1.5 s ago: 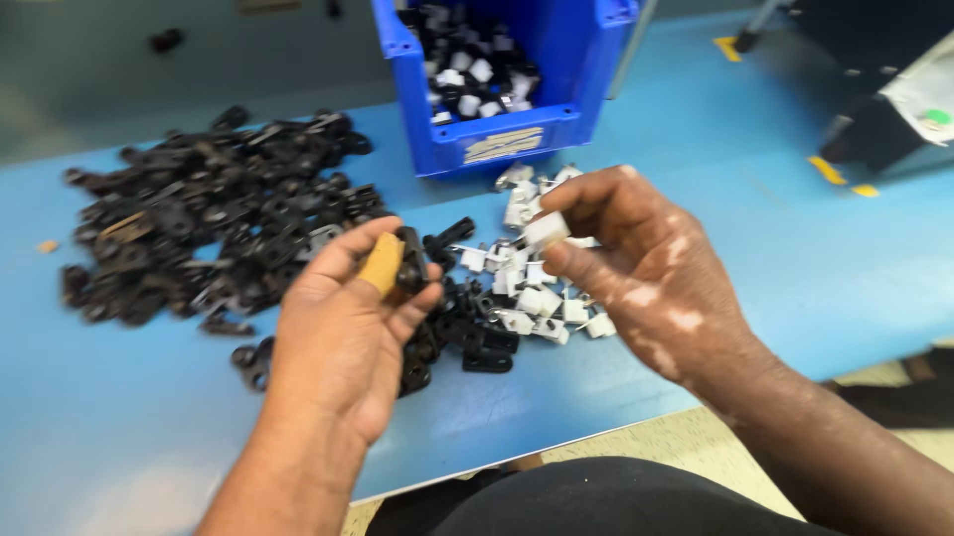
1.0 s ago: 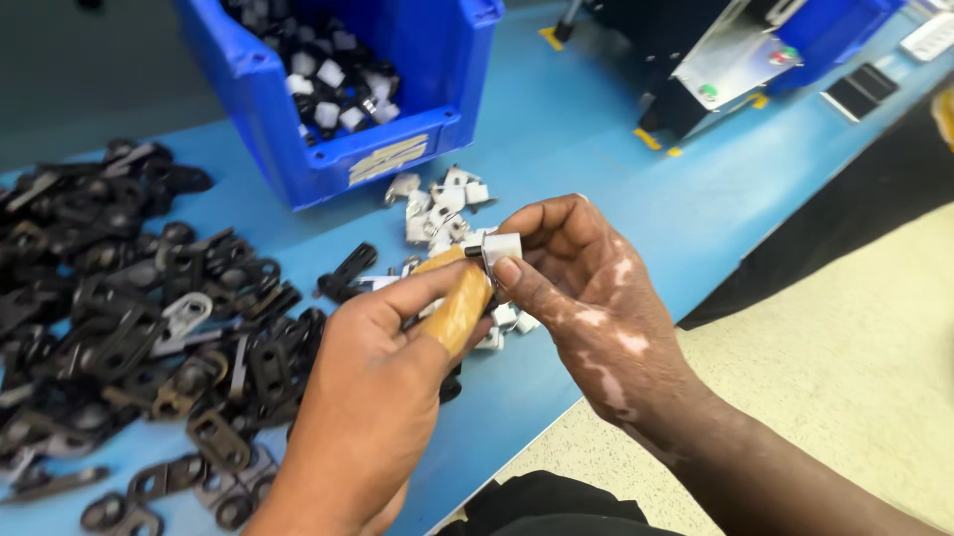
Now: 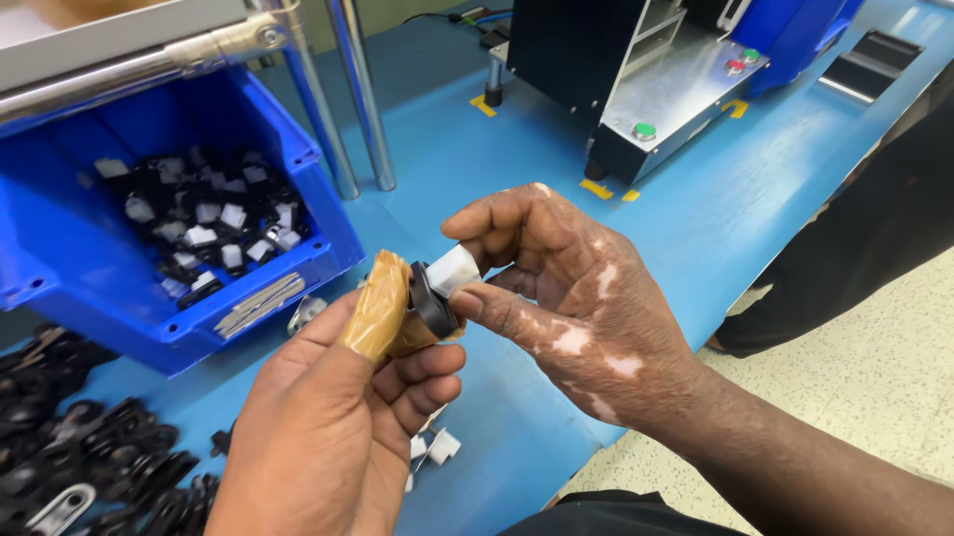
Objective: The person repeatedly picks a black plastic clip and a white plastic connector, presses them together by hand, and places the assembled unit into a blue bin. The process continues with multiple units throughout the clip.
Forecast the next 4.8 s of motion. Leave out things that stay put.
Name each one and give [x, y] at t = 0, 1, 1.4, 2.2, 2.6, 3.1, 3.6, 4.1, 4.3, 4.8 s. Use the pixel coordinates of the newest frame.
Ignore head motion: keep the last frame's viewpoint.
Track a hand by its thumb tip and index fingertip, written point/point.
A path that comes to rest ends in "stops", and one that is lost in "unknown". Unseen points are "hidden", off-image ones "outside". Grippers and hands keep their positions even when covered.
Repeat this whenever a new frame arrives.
black plastic clip: [429, 302] outside outside hidden hidden outside outside hidden hidden hidden
white plastic connector: [453, 272] [121, 381] [165, 393] [290, 402] [194, 425] [172, 522] [235, 482] outside hidden hidden
black plastic clip: hidden hidden hidden hidden hidden hidden hidden hidden outside [305, 474]
left hand: [378, 291]/[427, 294] outside outside outside/[27, 491] outside outside outside/[68, 501] outside outside [263, 476]/[301, 428]
right hand: [466, 308]/[459, 248] outside outside/[19, 441] outside outside outside outside [162, 403]/[183, 283] [382, 389]/[396, 343] [438, 430]/[446, 415]

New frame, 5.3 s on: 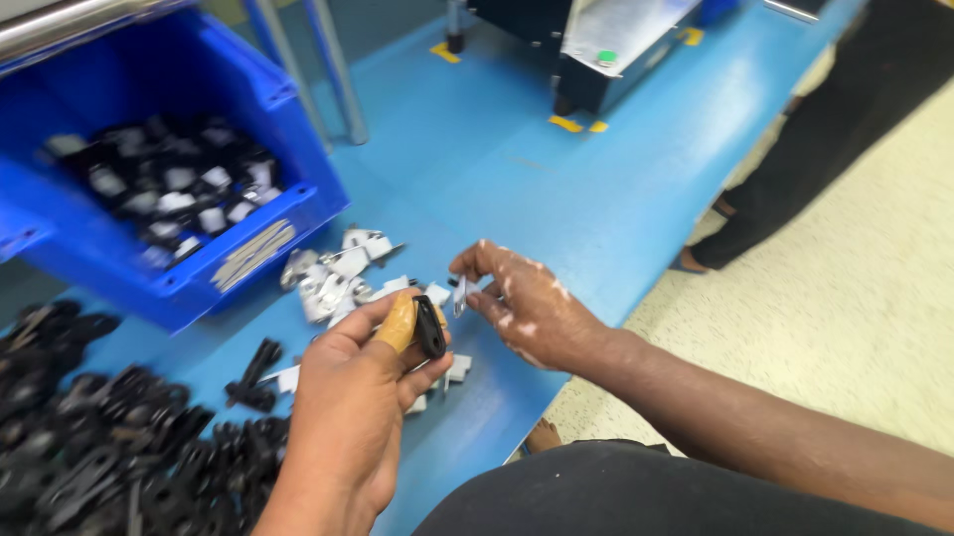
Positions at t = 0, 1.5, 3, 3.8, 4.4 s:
black plastic clip: [428, 328] [543, 225] [308, 313] [323, 190] [595, 137]
white plastic connector: [461, 295] [544, 184] [310, 251] [366, 171] [661, 142]
left hand: [406, 316]/[425, 303] [519, 238]/[512, 171] [257, 293]/[242, 248] [269, 191]/[277, 179] [547, 122]/[553, 120]
right hand: [463, 302]/[452, 276] [554, 212]/[542, 179] [319, 304]/[331, 219] [328, 222]/[344, 144] [620, 168]/[639, 139]

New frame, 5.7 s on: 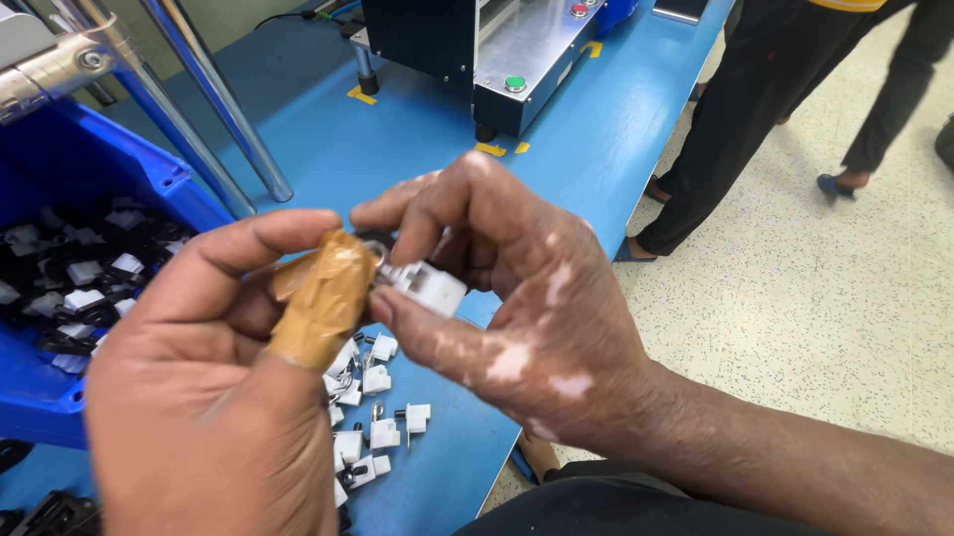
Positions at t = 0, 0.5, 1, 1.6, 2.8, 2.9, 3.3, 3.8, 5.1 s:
black plastic clip: [376, 246] [355, 280] [260, 290] hidden hidden hidden hidden hidden hidden
white plastic connector: [428, 287] [374, 311] [253, 341] hidden hidden hidden hidden hidden hidden
black plastic clip: hidden hidden hidden hidden [127, 465] [53, 506] [109, 457] outside [187, 403]
white plastic connector: hidden hidden hidden hidden [295, 359] [306, 362] hidden hidden [188, 338]
black plastic clip: hidden hidden hidden hidden [242, 400] [181, 429] [259, 373] [77, 500] [9, 405]
left hand: [352, 273]/[318, 230] [303, 266]/[289, 251] [171, 327]/[193, 276] outside/[156, 523] [55, 479]/[81, 450] outside/[3, 489] [24, 500]/[70, 439] outside [144, 429]/[184, 385]
right hand: [368, 304]/[404, 254] [377, 360]/[394, 285] [222, 434]/[261, 234] [299, 502]/[255, 437] [303, 384]/[310, 345] [304, 393]/[297, 349] [186, 426]/[189, 423] outside [203, 363]/[181, 319]

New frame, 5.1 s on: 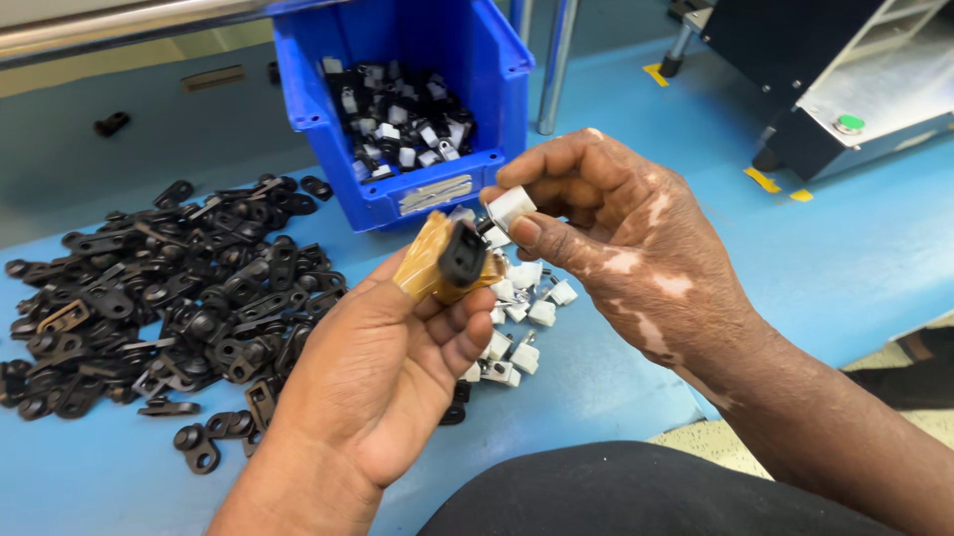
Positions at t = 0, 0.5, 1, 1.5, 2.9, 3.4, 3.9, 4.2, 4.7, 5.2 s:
black plastic clip: [462, 255] [523, 245] [457, 215] [373, 290] [640, 163] [289, 234] [178, 314] [289, 271] [324, 244] hidden
white plastic connector: [510, 208] [564, 239] [492, 202] [392, 233] [718, 151] [362, 258] [186, 382] [288, 318] [347, 248] hidden
left hand: [434, 254]/[464, 241] [493, 239]/[527, 246] [465, 256]/[449, 174] [360, 229]/[361, 202] [619, 125]/[597, 112] [249, 293]/[232, 211] [118, 330]/[121, 272] [227, 288]/[232, 252] [282, 228]/[328, 211] [373, 291]/[377, 267]
right hand: [511, 233]/[510, 191] [569, 258]/[563, 215] [497, 244]/[495, 192] [354, 281]/[386, 206] [661, 189]/[669, 134] [324, 289]/[346, 237] [149, 458]/[182, 344] [252, 402]/[279, 264] [332, 321]/[346, 204] [457, 108]/[491, 34]

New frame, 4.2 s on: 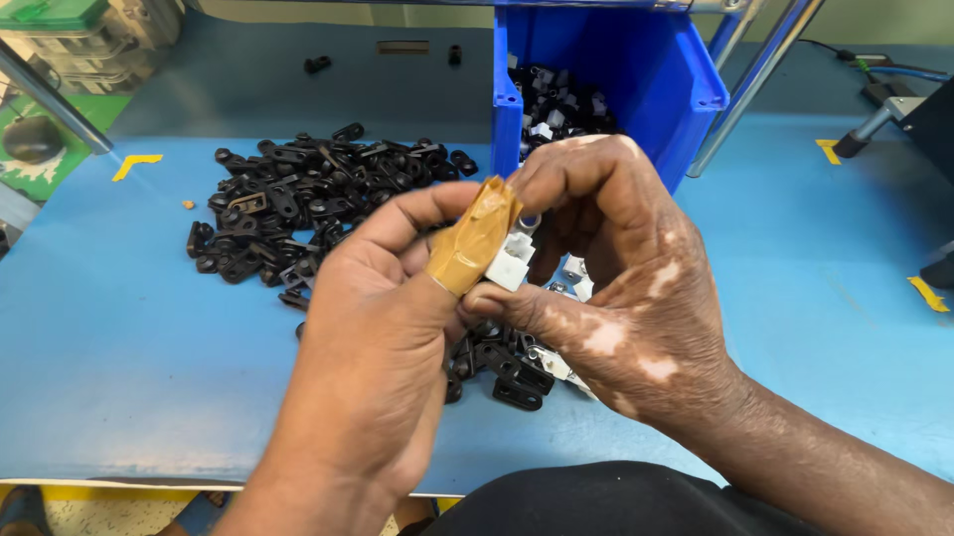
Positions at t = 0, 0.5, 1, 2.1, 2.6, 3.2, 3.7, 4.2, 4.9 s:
black plastic clip: [528, 223] [544, 212] hidden hidden hidden hidden hidden hidden hidden
white plastic connector: [511, 261] [561, 221] hidden hidden hidden hidden hidden hidden hidden
black plastic clip: hidden hidden hidden [569, 301] [594, 285] [595, 279] [639, 305] [644, 255] [644, 273]
white plastic connector: hidden hidden hidden [641, 276] [618, 283] [633, 277] [646, 262] [670, 251] [688, 254]
left hand: [473, 221]/[472, 195] [519, 187]/[542, 186] [508, 270]/[516, 251] [552, 308]/[554, 283] [563, 259]/[589, 265] [553, 287]/[591, 287] [595, 271]/[607, 259] [603, 255]/[616, 237] [646, 215]/[644, 216]
right hand: [476, 316]/[528, 215] [542, 276]/[574, 184] [649, 131]/[705, 72] [635, 303]/[620, 272] [623, 282]/[612, 267] [634, 310]/[647, 244] [651, 289]/[646, 251] [658, 284]/[695, 235] [681, 292]/[728, 241]

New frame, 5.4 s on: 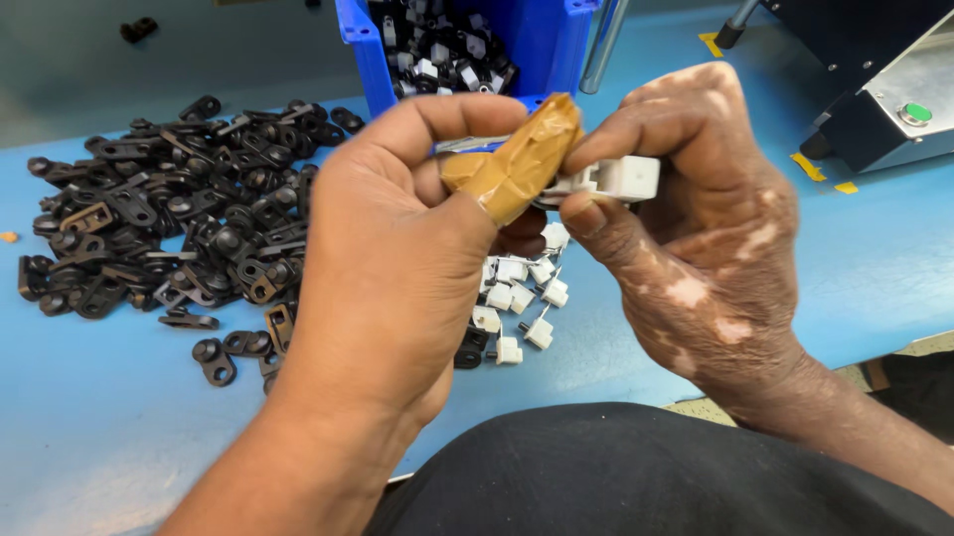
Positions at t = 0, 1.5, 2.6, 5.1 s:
black plastic clip: [546, 198] [553, 146] hidden hidden
white plastic connector: [619, 179] [551, 200] [564, 240] hidden
left hand: [540, 151]/[532, 107] [527, 64]/[515, 74] [512, 228]/[475, 165] [317, 198]/[344, 197]
right hand: [564, 211]/[587, 155] [533, 263]/[643, 113] [513, 281]/[580, 128] outside

